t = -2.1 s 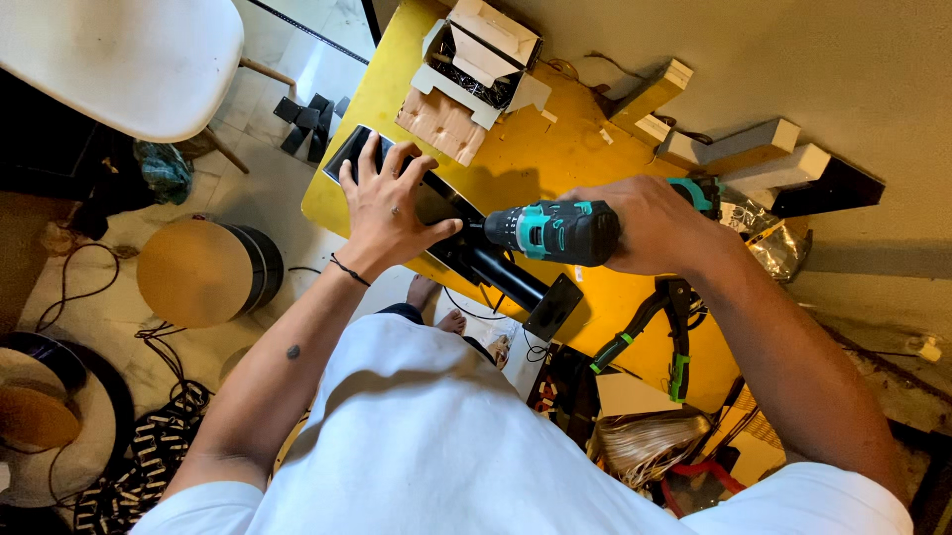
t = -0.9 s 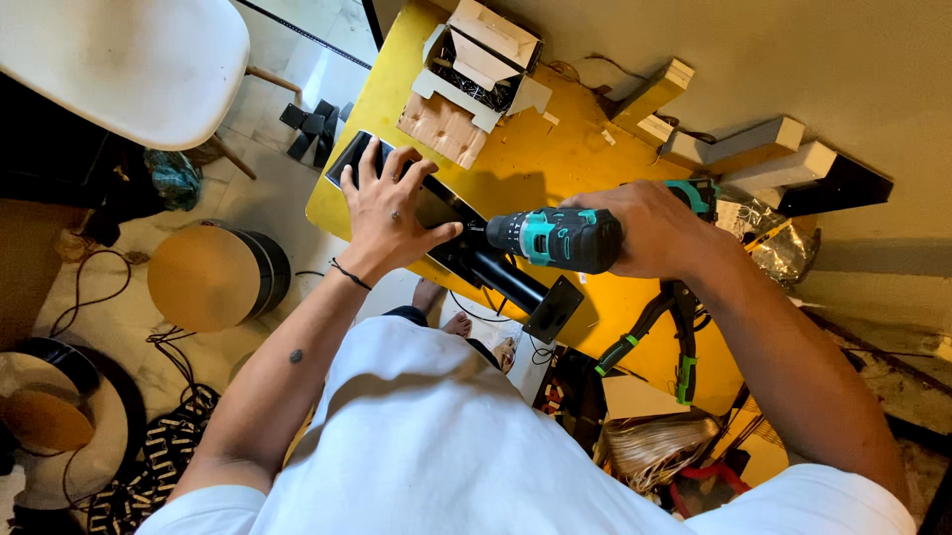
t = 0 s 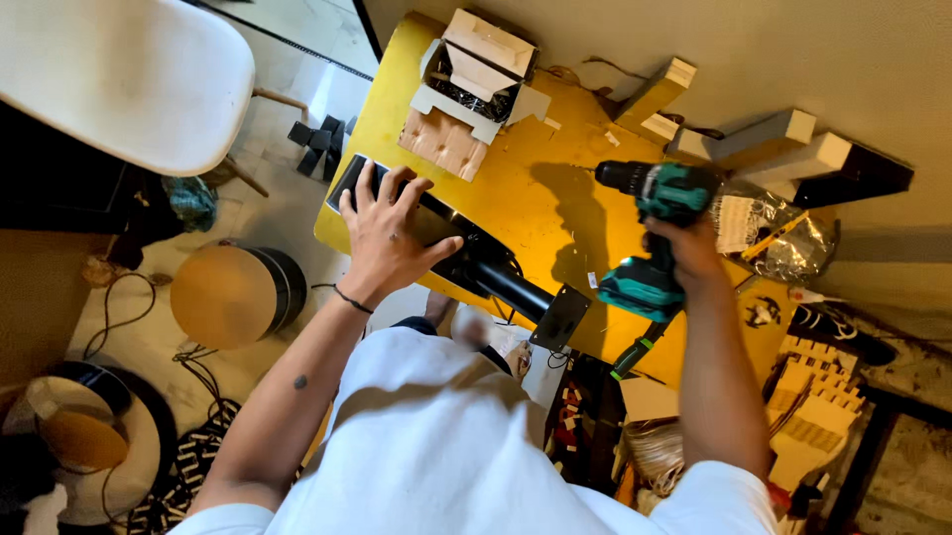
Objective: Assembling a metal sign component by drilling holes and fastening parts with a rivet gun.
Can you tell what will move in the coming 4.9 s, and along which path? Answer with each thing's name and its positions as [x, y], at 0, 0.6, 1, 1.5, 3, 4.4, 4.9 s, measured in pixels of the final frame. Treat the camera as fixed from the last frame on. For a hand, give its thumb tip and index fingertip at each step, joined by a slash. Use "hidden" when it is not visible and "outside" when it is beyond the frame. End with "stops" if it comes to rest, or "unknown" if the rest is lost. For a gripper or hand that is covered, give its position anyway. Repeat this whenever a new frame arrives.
teal and black cordless drill: [663, 230] [609, 236] [607, 233] [616, 233] stops
black round sign with mounting post: [443, 244] [444, 239] [439, 236] [429, 222] [447, 244] stops
small silver rivet: hidden hidden hidden hidden [505, 232] [475, 239] [488, 251]
right hand: [639, 228]/[660, 204] [604, 216]/[616, 228] [624, 204]/[648, 218] [507, 114]/[513, 121] [519, 219]/[519, 210] [473, 221]/[470, 224] [483, 236]/[477, 244]

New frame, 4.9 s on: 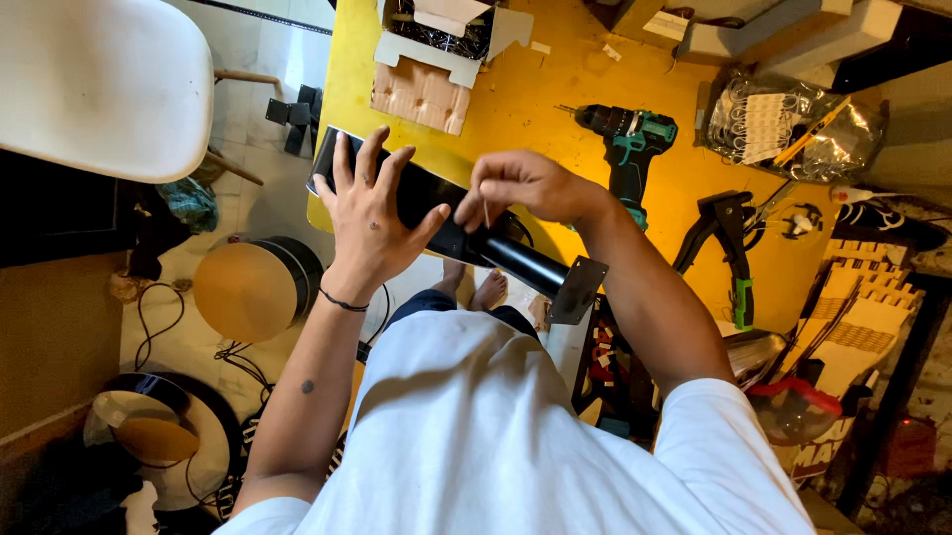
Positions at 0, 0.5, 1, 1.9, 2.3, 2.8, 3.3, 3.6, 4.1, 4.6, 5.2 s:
black round sign with mounting post: [437, 211] [436, 211] [437, 214] [432, 216] [432, 214] [455, 222] [477, 229] [479, 221] [472, 215] [478, 216] [462, 208]
black rivet gun with green handles: [721, 241] [721, 241] [721, 241] [721, 241] [721, 241] [721, 241] [728, 249] [727, 248] [680, 346] [687, 383] [579, 342]
small silver rivet: [485, 213] [513, 183] [521, 195] [475, 213] hidden hidden hidden hidden hidden hidden hidden
left hand: [445, 205]/[414, 150] [443, 206]/[411, 150] [444, 208]/[413, 154] [446, 212]/[410, 154] [446, 210]/[412, 154] [453, 218]/[423, 164] [466, 262]/[490, 216] [463, 246]/[481, 210] [458, 244]/[482, 208] [475, 250]/[493, 201] [474, 250]/[499, 206]
right hand: [477, 196]/[472, 207] [519, 148]/[513, 162] [516, 180]/[510, 191] [480, 209]/[472, 212] [477, 215]/[474, 218] [600, 218]/[609, 188] [689, 253]/[756, 246] [687, 255]/[757, 235] [678, 356]/[688, 330] [673, 421]/[685, 363] [554, 381]/[554, 330]

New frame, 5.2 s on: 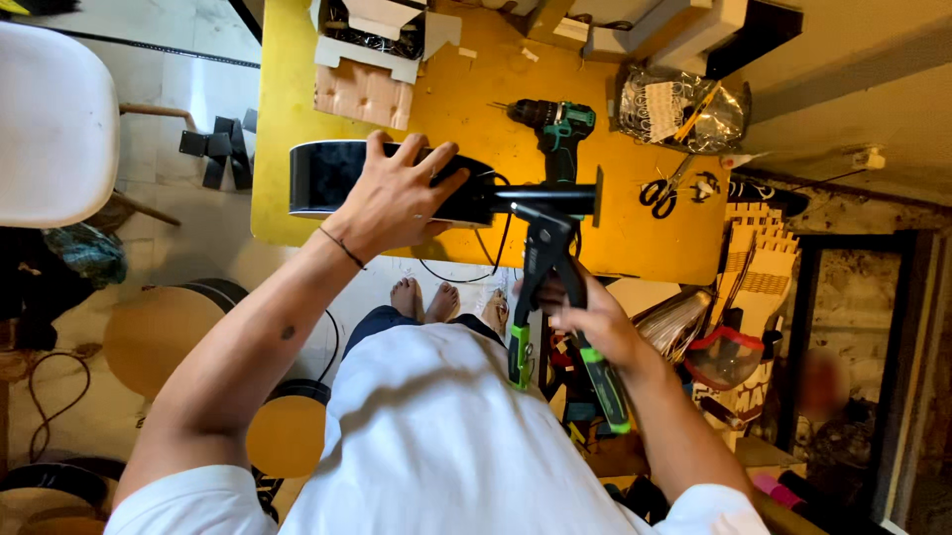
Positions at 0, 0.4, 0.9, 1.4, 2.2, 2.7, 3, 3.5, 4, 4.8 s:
black rivet gun with green handles: [553, 282] [521, 243] [533, 241] [532, 239] [525, 228] [524, 237] [517, 235] stops
right hand: [537, 323]/[528, 281] [525, 256]/[536, 236] [549, 261]/[529, 211] [551, 258]/[524, 206] [552, 250]/[533, 223] [522, 245]/[528, 233] [493, 242]/[500, 238] [517, 232]/[523, 224] [519, 236]/[517, 219] [490, 243]/[496, 242]

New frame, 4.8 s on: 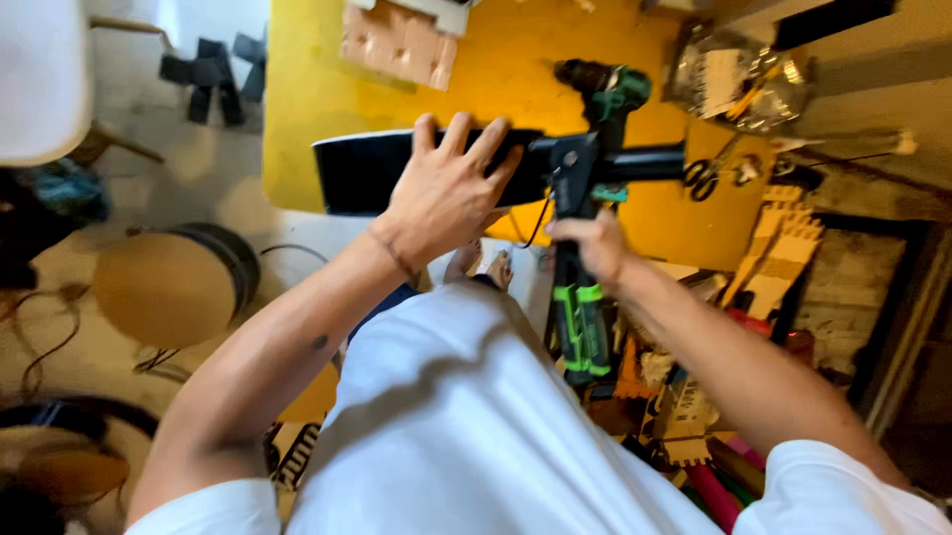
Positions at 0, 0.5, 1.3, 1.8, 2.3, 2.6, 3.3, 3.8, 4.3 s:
right hand: [537, 239]/[541, 236] [596, 241]/[591, 219] [619, 246]/[581, 230] [608, 228]/[586, 220] [622, 264]/[600, 212] [629, 282]/[577, 220] [552, 236]/[551, 218] [555, 234]/[560, 212] [566, 230]/[565, 217]

